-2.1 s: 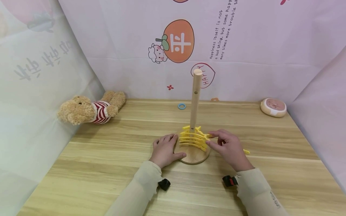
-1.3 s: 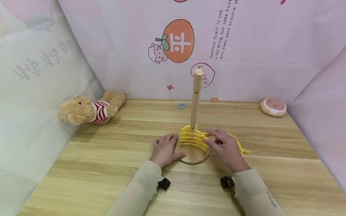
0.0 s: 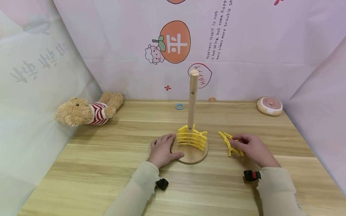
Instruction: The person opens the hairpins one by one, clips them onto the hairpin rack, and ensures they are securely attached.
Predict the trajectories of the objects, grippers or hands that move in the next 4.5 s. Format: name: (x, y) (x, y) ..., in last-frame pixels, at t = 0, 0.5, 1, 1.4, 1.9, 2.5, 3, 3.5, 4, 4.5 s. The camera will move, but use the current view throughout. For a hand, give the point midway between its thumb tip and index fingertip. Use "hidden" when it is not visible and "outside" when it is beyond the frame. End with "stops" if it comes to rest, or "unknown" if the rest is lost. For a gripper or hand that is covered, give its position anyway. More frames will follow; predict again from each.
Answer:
yellow plastic hair clip: (234, 140) (239, 141) (239, 141) (242, 138) (234, 125) (218, 125) (209, 127) (201, 128) (197, 128) (194, 127)
right hand: (233, 140) (248, 138) (255, 147) (257, 140) (249, 129) (232, 131) (225, 133) (216, 134) (212, 133) (209, 133)

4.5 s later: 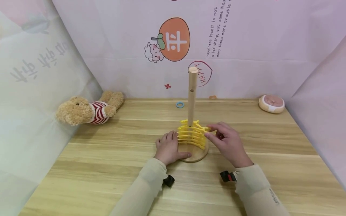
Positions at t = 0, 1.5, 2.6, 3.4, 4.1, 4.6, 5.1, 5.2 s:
yellow plastic hair clip: hidden hidden (231, 138) (234, 133) (228, 121) (221, 120) (210, 121) (209, 121)
right hand: (209, 131) (217, 134) (244, 137) (248, 133) (243, 124) (236, 125) (227, 127) (226, 127)

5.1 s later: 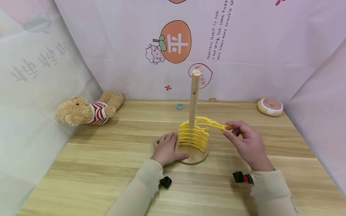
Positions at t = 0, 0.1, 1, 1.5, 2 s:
yellow plastic hair clip: (211, 122) (209, 123) (199, 123) (195, 124) hidden
right hand: (227, 129) (226, 129) (215, 130) (211, 129) unknown

